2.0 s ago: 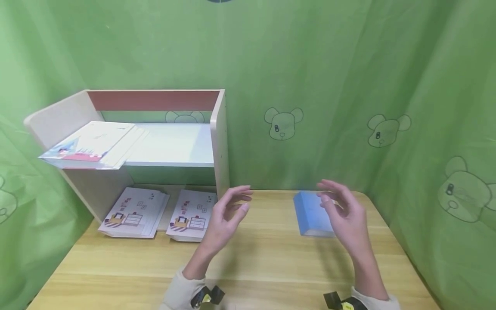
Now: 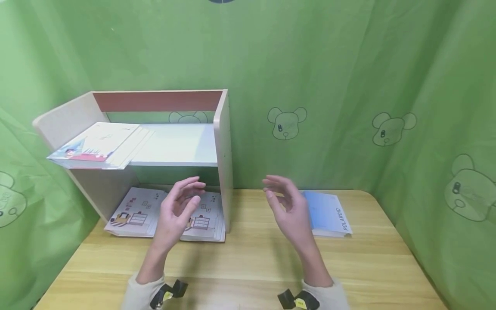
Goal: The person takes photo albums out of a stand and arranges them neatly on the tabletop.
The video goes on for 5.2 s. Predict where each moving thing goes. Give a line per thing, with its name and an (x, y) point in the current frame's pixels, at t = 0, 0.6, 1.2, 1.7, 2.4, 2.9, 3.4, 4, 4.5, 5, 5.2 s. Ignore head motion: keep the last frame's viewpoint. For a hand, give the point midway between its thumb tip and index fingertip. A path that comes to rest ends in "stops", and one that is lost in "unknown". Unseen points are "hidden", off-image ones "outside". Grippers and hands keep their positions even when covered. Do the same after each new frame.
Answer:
left hand: (212, 188) (188, 185) (168, 188) (150, 186) (118, 188) (102, 185) (91, 182) (74, 174) (64, 165) (66, 159) (67, 157)
right hand: (279, 185) (258, 184) (233, 187) (220, 187) (201, 186) (191, 184) (181, 182) (168, 180) (158, 176) (151, 170) (147, 168)

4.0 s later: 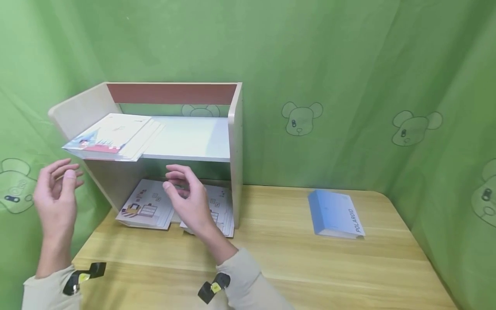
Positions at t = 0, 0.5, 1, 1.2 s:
left hand: (87, 165) (78, 157) (79, 151) (81, 149)
right hand: (179, 175) (170, 171) (163, 165) (159, 162)

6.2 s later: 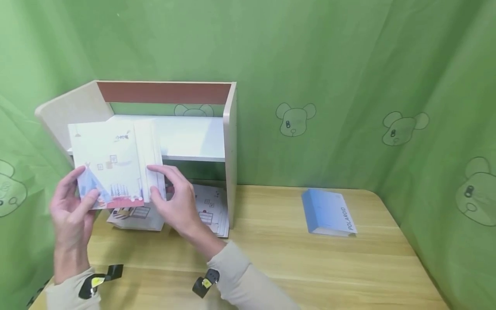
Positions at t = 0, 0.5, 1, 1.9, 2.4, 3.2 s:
white photo album with blue tent cover: (115, 164) (119, 163) (120, 161) (132, 160) (144, 161) (162, 165)
left hand: (105, 180) (107, 181) (108, 181) (118, 182) (128, 182) (145, 186)
right hand: (164, 177) (169, 176) (173, 175) (187, 176) (197, 179) (212, 184)

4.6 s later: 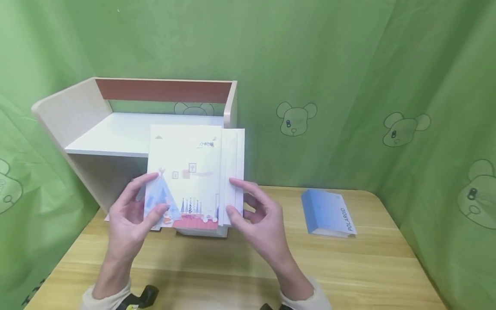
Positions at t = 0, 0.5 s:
white photo album with blue tent cover: (195, 177) (212, 180)
left hand: (174, 191) (192, 194)
right hand: (242, 196) (259, 199)

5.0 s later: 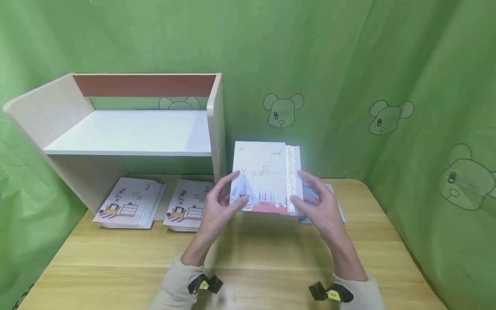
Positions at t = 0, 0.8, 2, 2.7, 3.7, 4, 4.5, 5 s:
white photo album with blue tent cover: (267, 177) (268, 182) (268, 184) (268, 187) (266, 192) (265, 193) (264, 196) (263, 197)
left hand: (255, 185) (259, 187) (261, 189) (262, 192) (260, 196) (259, 197) (260, 200) (258, 203)
right hand: (306, 184) (306, 188) (304, 191) (302, 193) (299, 197) (299, 199) stops

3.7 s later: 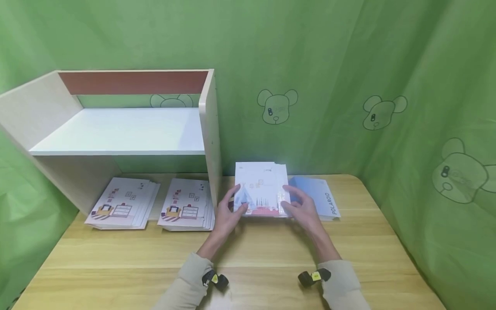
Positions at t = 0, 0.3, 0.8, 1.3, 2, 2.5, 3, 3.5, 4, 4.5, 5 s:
left hand: (256, 194) (255, 195) (255, 198) (254, 201) (254, 202) (254, 202) (254, 202) (253, 202) (253, 205) (256, 209) (254, 214)
right hand: (295, 194) (294, 196) (293, 198) (291, 198) (291, 199) (290, 200) (289, 202) (289, 204) (290, 203) (290, 199) (288, 196)

